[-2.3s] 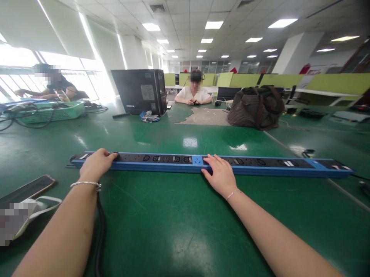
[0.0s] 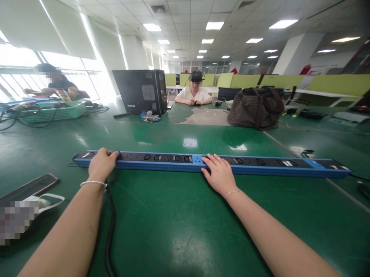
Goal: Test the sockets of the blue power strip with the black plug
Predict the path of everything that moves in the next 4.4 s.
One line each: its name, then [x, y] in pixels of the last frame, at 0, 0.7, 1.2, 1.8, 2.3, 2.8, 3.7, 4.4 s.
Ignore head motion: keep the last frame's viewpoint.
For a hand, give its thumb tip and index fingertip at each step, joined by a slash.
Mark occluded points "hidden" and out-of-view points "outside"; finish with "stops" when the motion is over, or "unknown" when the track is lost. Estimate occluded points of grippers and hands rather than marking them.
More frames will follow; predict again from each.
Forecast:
black plug with cable: [114, 155] [114, 155] [115, 154] [114, 154] [119, 150] [125, 147] [134, 151] [144, 153]

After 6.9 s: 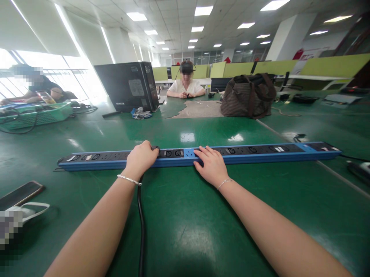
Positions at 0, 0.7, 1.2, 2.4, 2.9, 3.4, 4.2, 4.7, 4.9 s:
black plug with cable: [154, 150] [156, 152] [151, 143] [193, 149] [198, 148] [190, 151] stops
left hand: [158, 149]/[151, 152] [158, 152]/[153, 153] [151, 142]/[146, 148] [192, 160]/[193, 158] [177, 163]/[172, 149] stops

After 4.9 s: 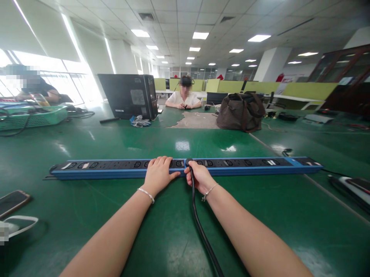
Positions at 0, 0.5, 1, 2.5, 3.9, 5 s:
black plug with cable: [189, 162] [189, 163] [201, 148] [222, 161] stops
right hand: [189, 163]/[185, 171] [190, 163]/[185, 171] [202, 147]/[198, 159] [225, 159]/[222, 167] [220, 161]/[219, 160] [220, 161]/[219, 160]

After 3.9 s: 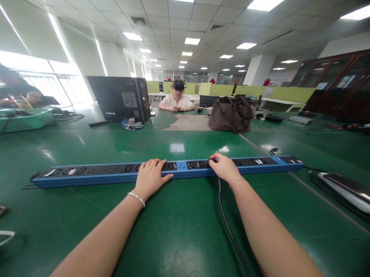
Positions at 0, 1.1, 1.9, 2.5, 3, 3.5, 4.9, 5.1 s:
black plug with cable: [213, 160] [213, 161] [214, 161] [215, 161] [214, 161] [213, 160] [222, 151] [227, 152]
right hand: [211, 161]/[210, 161] [211, 162]/[211, 161] [211, 163]/[211, 161] [211, 162]/[210, 149] [211, 163]/[208, 152] [211, 162]/[208, 161] [217, 154]/[217, 150] [225, 151]/[225, 152]

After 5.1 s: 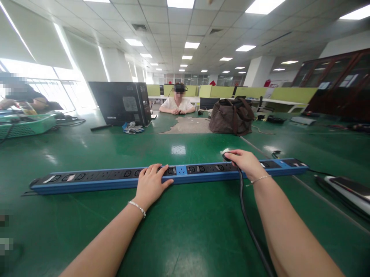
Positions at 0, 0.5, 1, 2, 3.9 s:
black plug with cable: [227, 156] [244, 162] [253, 162] [252, 164] [271, 158]
right hand: [226, 156]/[226, 156] [242, 160]/[241, 161] [250, 160]/[251, 160] [248, 164]/[248, 163] [274, 156]/[272, 159]

